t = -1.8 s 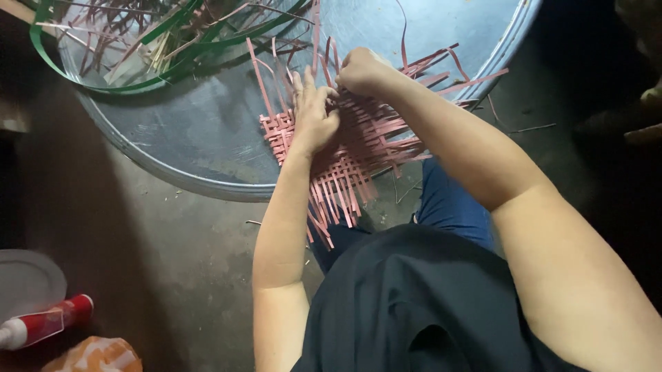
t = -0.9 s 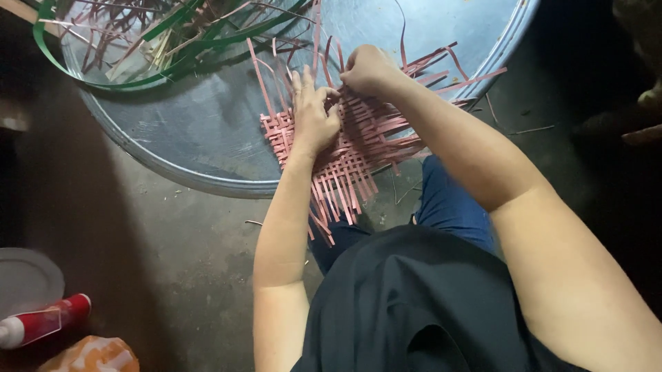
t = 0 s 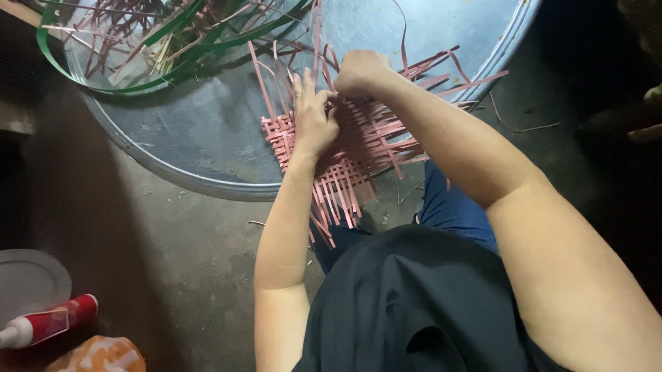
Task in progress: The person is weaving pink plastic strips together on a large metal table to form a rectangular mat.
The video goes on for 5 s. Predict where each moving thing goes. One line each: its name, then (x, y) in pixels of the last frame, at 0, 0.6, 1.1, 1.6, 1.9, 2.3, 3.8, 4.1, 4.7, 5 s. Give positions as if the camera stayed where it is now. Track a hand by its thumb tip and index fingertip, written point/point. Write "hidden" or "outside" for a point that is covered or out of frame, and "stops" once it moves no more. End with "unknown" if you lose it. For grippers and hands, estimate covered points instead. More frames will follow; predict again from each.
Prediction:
pink woven plastic mat: (330, 141) (326, 144) (321, 155) (321, 156) (321, 157) (320, 157) (320, 156) (320, 157) (312, 153) (312, 154)
left hand: (332, 112)/(338, 105) (333, 117)/(335, 107) (341, 144)/(336, 122) (346, 154)/(345, 135) (347, 153)/(344, 136) (347, 152)/(343, 135) (347, 154)/(343, 135) (343, 155)/(342, 134) (344, 162)/(345, 136) (345, 163)/(345, 141)
right hand: (342, 85)/(351, 86) (348, 100)/(351, 96) (363, 108)/(360, 111) (366, 107)/(358, 117) (362, 110)/(348, 117) (368, 103)/(348, 114) (350, 119)/(345, 124) (352, 113)/(358, 114) (360, 126)/(360, 125) (373, 125)/(358, 127)

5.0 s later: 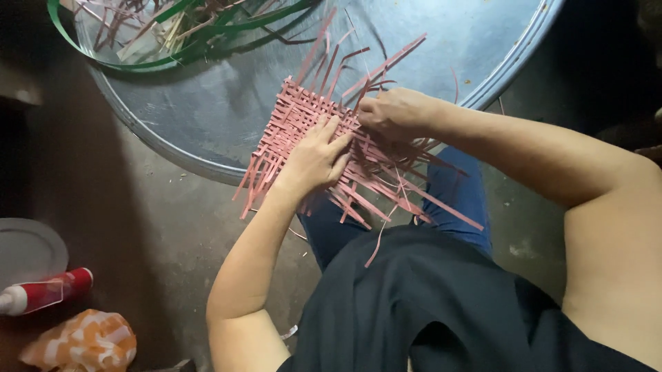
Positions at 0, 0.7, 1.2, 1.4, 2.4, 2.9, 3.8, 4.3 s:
pink woven plastic mat: (318, 144) (313, 144) (313, 142) (313, 141) (313, 143) (313, 144) (298, 115) (297, 117)
left hand: (350, 156)/(352, 133) (346, 150)/(346, 134) (344, 142)/(345, 136) (342, 143)/(342, 138) (340, 146)/(338, 139) (339, 148)/(337, 142) (329, 119)/(329, 110) (328, 121)/(327, 113)
right hand: (382, 119)/(366, 120) (360, 130)/(358, 129) (364, 125)/(353, 120) (364, 125)/(355, 120) (363, 130)/(360, 126) (370, 131)/(362, 125) (345, 101)/(347, 106) (344, 96)/(339, 98)

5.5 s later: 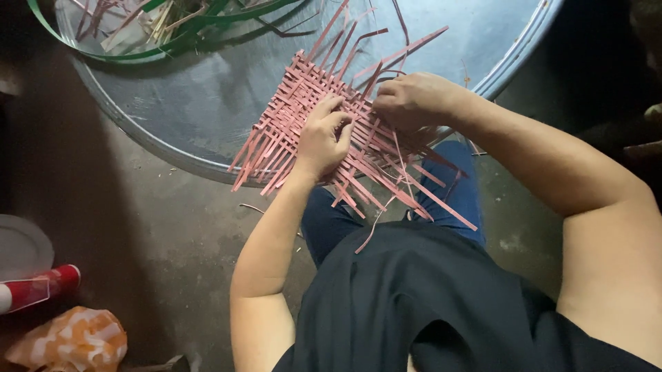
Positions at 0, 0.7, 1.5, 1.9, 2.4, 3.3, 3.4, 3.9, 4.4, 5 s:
left hand: (353, 124)/(351, 121) (352, 123)/(352, 119) (350, 121)/(350, 116) (351, 123)/(350, 116) (352, 123)/(352, 116) (352, 122)/(351, 117) (349, 125)/(349, 120) (340, 120)/(335, 126) (334, 114)/(336, 119) (340, 120)/(338, 125)
right hand: (387, 113)/(385, 109) (381, 113)/(380, 105) (380, 106)/(377, 97) (377, 106)/(376, 97) (383, 102)/(380, 97) (375, 104)/(375, 95) (373, 105)/(372, 98) (372, 107)/(373, 105) (373, 104)/(373, 106) (368, 107)/(369, 106)

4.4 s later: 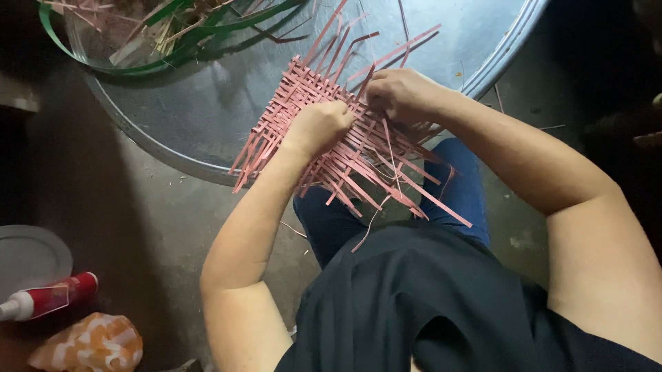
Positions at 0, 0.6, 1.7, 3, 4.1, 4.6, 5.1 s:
left hand: (337, 118)/(340, 123) (344, 124)/(341, 128) (352, 133)/(350, 121) (354, 131)/(345, 127) (352, 124)/(342, 117) (331, 123)/(338, 120) (333, 127)/(340, 117)
right hand: (376, 107)/(376, 109) (372, 111)/(372, 110) (381, 98)/(381, 99) (383, 102)/(374, 95) (352, 102)/(370, 105) (368, 102)/(364, 97) (367, 104)/(370, 100)

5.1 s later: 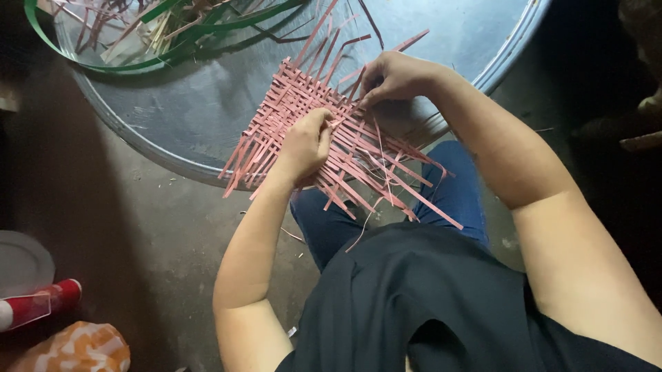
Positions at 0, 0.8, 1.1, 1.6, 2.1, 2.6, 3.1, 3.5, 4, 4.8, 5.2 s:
pink woven plastic mat: (305, 132) (305, 131) (304, 133) (301, 135) (302, 134) (301, 137) (294, 134) (292, 133) (291, 132) (291, 132) (288, 137)
left hand: (326, 130)/(334, 120) (337, 125)/(335, 128) (330, 126)/(334, 128) (330, 124)/(327, 127) (327, 122)/(321, 132) (337, 127)/(330, 139) (337, 126)/(318, 130) (327, 138)/(319, 131) (319, 136)/(321, 133) (328, 142)/(314, 137) (322, 156)/(318, 135)
right hand: (360, 107)/(363, 104) (346, 109)/(361, 101) (357, 106)/(354, 98) (350, 102)/(349, 98) (353, 108)/(346, 103) (335, 114)/(355, 103) (331, 112)/(352, 101) (329, 112)/(349, 102) (342, 102)/(349, 98) (330, 108)/(353, 96) (330, 107)/(349, 96)

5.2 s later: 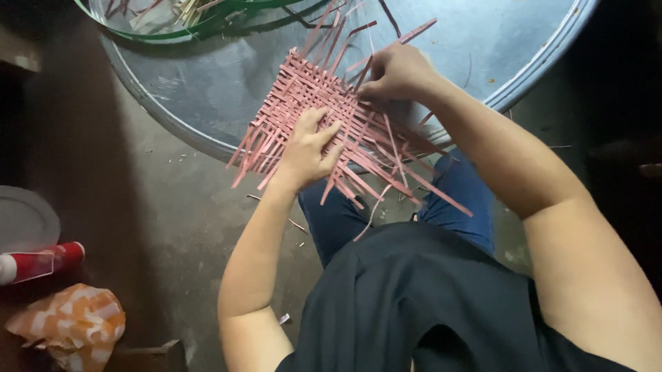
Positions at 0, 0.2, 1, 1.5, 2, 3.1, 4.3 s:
pink woven plastic mat: (310, 121) (317, 122) (326, 138) (333, 138) (332, 131) stops
left hand: (343, 144)/(341, 123) (357, 142)/(344, 121) (360, 152)/(348, 140) (354, 134)/(357, 129) (351, 132)/(375, 114) (360, 132)/(362, 109) (358, 134)/(362, 110)
right hand: (356, 95)/(376, 86) (375, 104)/(382, 94) (369, 194)/(370, 181) (377, 190)/(372, 179) (381, 174)/(376, 183) (360, 116)/(354, 125) (376, 106)/(377, 113)

